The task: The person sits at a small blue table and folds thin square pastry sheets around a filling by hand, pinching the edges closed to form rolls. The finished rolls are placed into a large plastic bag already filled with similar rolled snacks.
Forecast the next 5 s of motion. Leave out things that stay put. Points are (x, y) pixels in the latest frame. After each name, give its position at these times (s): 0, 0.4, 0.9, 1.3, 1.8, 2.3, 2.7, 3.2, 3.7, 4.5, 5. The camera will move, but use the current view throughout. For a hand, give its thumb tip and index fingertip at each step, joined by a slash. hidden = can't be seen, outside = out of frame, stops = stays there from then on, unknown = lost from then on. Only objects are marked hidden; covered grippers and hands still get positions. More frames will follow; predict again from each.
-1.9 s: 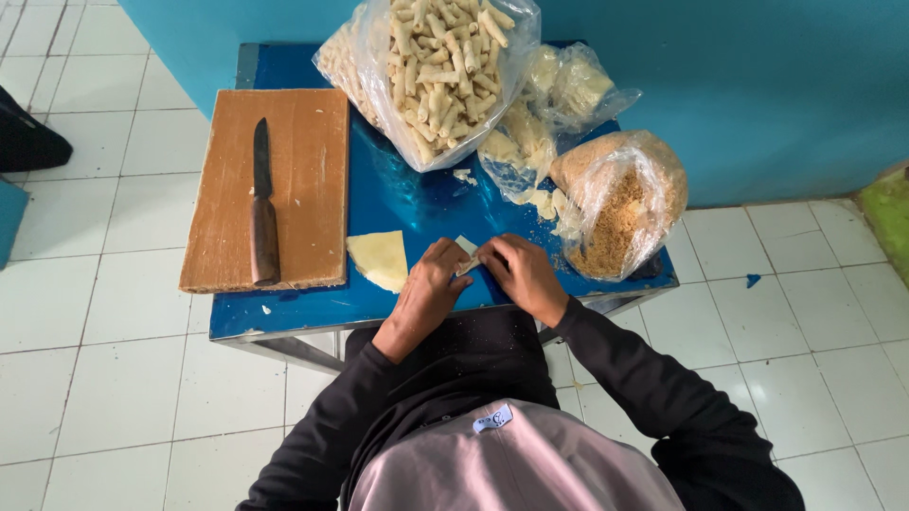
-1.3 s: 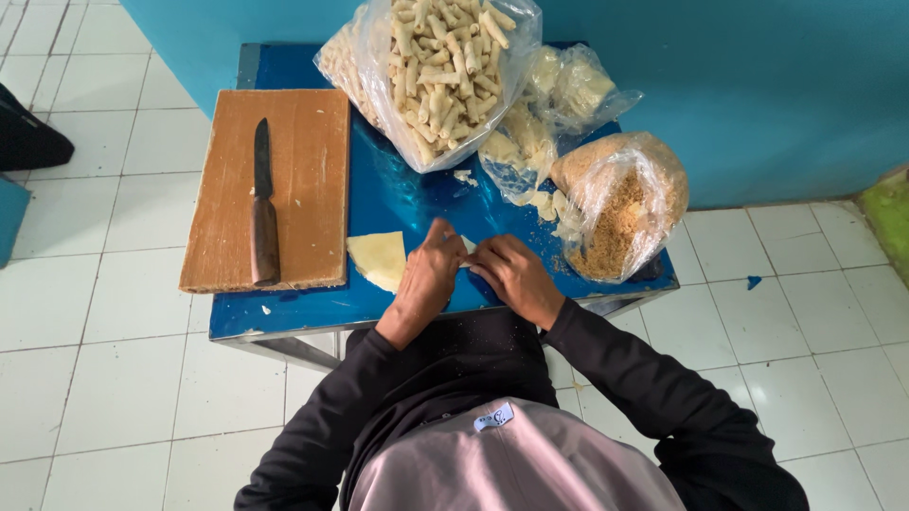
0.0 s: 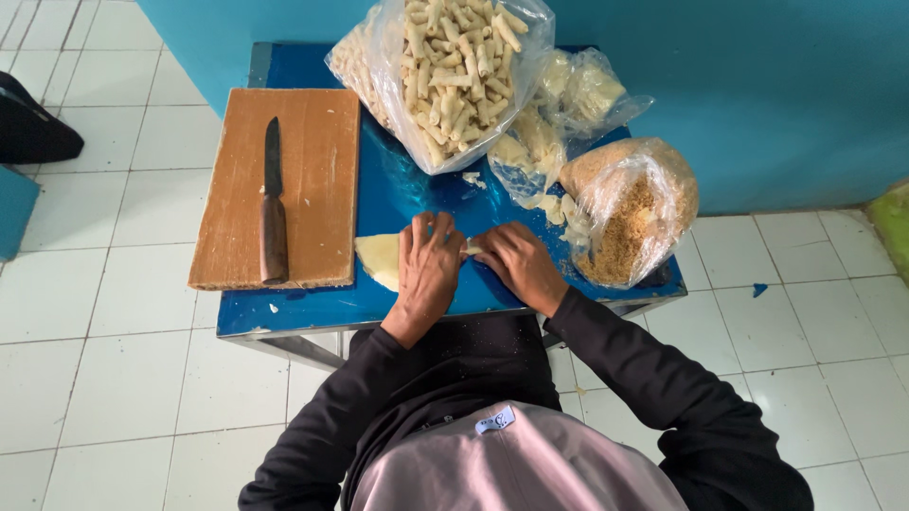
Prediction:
stack of pale yellow pastry sheets: (381, 258) (381, 258) (381, 258) (397, 262) (419, 250) (425, 252) (418, 251) (418, 252) (423, 258) (397, 261) (414, 262)
thin pastry sheet: hidden hidden hidden hidden hidden hidden hidden hidden (429, 251) (465, 242) (463, 232)
left hand: (466, 255)/(461, 239) (464, 243)/(461, 232) (373, 251)/(376, 227) (389, 248)/(374, 230) (408, 222)/(415, 218) (430, 246)/(426, 219) (410, 246)/(411, 221) (408, 255)/(411, 227) (420, 258)/(417, 223) (390, 264)/(385, 233) (412, 262)/(408, 235)
right hand: (479, 252)/(482, 243) (482, 244)/(478, 233) (470, 246)/(465, 235) (473, 173)/(466, 160) (422, 247)/(427, 236) (443, 241)/(439, 244) (496, 219)/(491, 216) (466, 247)/(460, 238) (444, 243)/(440, 246) (469, 267)/(467, 250) (445, 275)/(448, 256)

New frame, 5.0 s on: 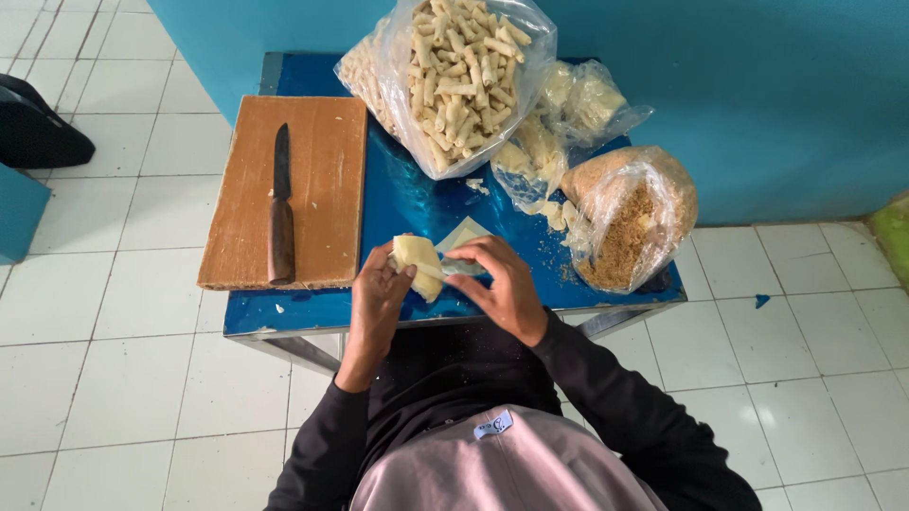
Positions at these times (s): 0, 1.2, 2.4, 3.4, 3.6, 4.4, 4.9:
stack of pale yellow pastry sheets: (418, 265) (389, 261) stops
thin pastry sheet: (452, 267) (470, 252) stops
left hand: (415, 266)/(412, 239) (452, 285)/(457, 254) (474, 295)/(470, 267) (470, 298)/(461, 268) (471, 297)/(461, 268) (474, 293)/(461, 273) (462, 286)/(459, 266)
right hand: (447, 279)/(451, 260) (480, 284)/(472, 275) (558, 142)/(543, 153) (513, 238)/(458, 233) (517, 218)/(466, 208) (514, 250)/(465, 240) (563, 245)/(524, 222)

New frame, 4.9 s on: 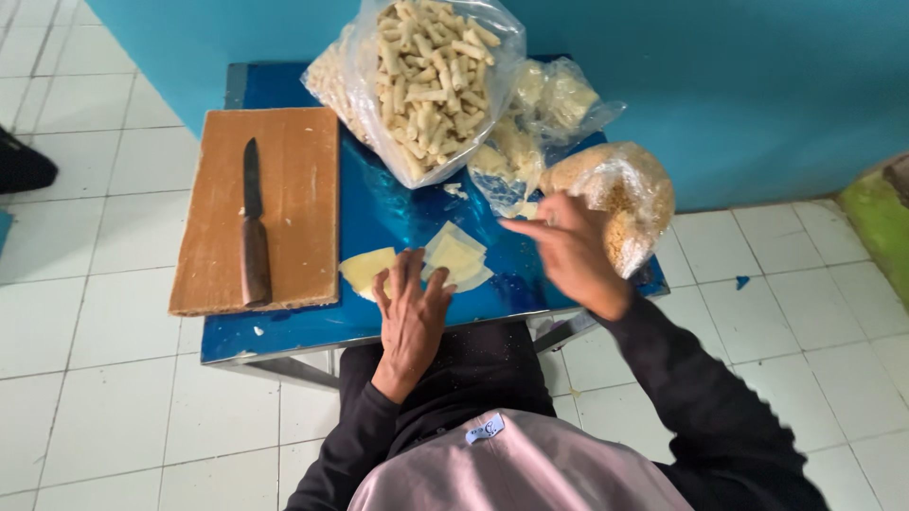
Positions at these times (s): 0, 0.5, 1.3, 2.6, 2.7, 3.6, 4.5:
left hand: (449, 292)/(443, 272) (440, 284)/(430, 272) (436, 270)/(437, 269) (457, 297)/(451, 261) (459, 297)/(451, 261) (449, 263)/(452, 263) (446, 258)/(445, 253)
right hand: (546, 244)/(506, 224) (588, 269)/(590, 268) (460, 275)/(462, 268) (480, 278)/(470, 271) (479, 282)/(470, 273) (464, 272)/(459, 263) (460, 266)/(462, 257)

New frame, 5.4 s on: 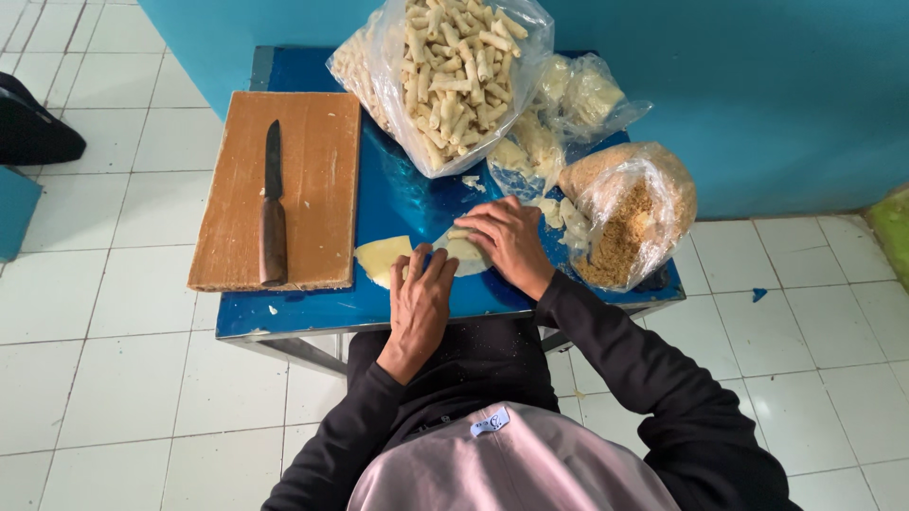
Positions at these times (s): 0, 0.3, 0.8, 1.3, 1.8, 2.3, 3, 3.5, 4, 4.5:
thin pastry sheet: (460, 233) (487, 230) hidden hidden hidden hidden hidden hidden hidden hidden
left hand: (441, 280)/(451, 260) (447, 276)/(452, 259) (445, 267)/(439, 261) (440, 262)/(447, 255) (444, 259)/(442, 246) (454, 257)/(448, 241) (458, 265)/(458, 244) (452, 261)/(459, 250) (451, 262)/(462, 251) (461, 274)/(462, 255)
right hand: (469, 237)/(459, 222) (486, 230)/(486, 222) (595, 215)/(589, 217) (594, 270)/(579, 258) (587, 257)/(588, 256) (466, 260)/(462, 253) (524, 280)/(478, 267) (502, 271)/(490, 249) (494, 251)/(487, 245) (479, 263)/(473, 251)

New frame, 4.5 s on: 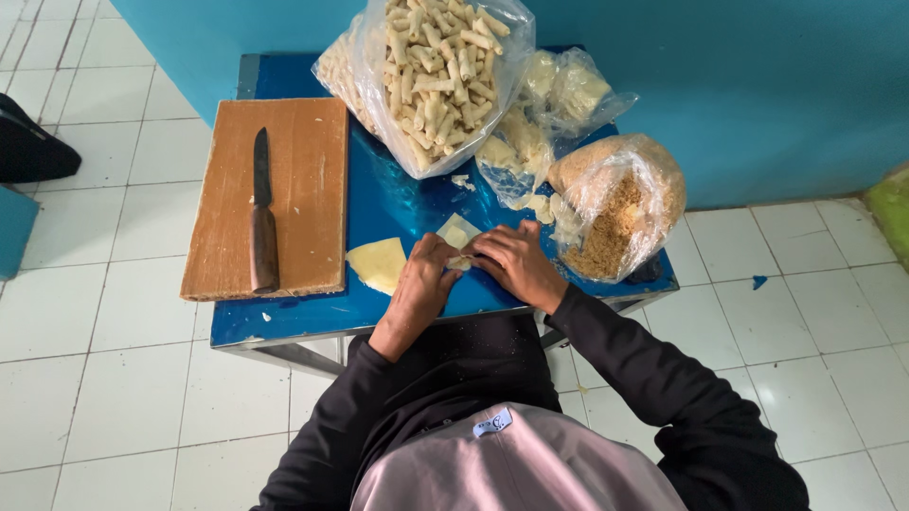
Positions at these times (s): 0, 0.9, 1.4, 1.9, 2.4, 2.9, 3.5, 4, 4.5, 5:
thin pastry sheet: (457, 244) (457, 242) (457, 243) (458, 243) (458, 242) (453, 242) (464, 254) (473, 286) stops
left hand: (456, 273)/(456, 255) (449, 262)/(457, 244) (454, 262)/(453, 246) (448, 244)/(452, 244) (457, 259)/(455, 239) (430, 243)/(442, 231) (427, 251)/(444, 228) (467, 310)/(464, 292) (470, 290)/(468, 290) (471, 291)/(469, 287)
right hand: (473, 261)/(467, 250) (470, 255)/(466, 246) (465, 259)/(463, 247) (467, 256)/(461, 246) (468, 240)/(471, 242) (472, 252)/(469, 247) (484, 270)/(482, 266) (490, 299)/(487, 294) (482, 300)/(481, 291) (479, 289)/(483, 280)

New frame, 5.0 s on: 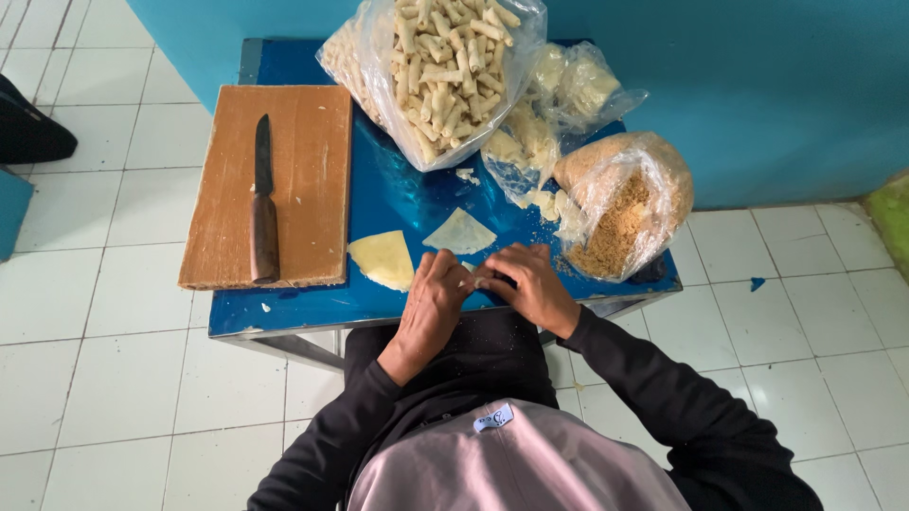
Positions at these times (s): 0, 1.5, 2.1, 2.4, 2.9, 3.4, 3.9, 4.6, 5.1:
thin pastry sheet: (459, 233) (459, 233) (459, 233) (471, 232) (463, 277) (452, 272) (462, 274) stops
left hand: (472, 286)/(470, 282) (441, 266)/(447, 247) (437, 233)/(432, 228) (451, 225)/(445, 224) (441, 275)/(431, 263) (436, 276)/(430, 255) (452, 293)/(442, 260) (458, 303)/(457, 278) (458, 299)/(460, 280)
right hand: (480, 284)/(484, 275) (480, 270)/(465, 255) (541, 117)/(535, 102) (597, 249)/(592, 245) (598, 236)/(601, 245) (450, 283)/(454, 278) (518, 294)/(471, 289) (483, 285)/(478, 277) (478, 278)/(480, 277)

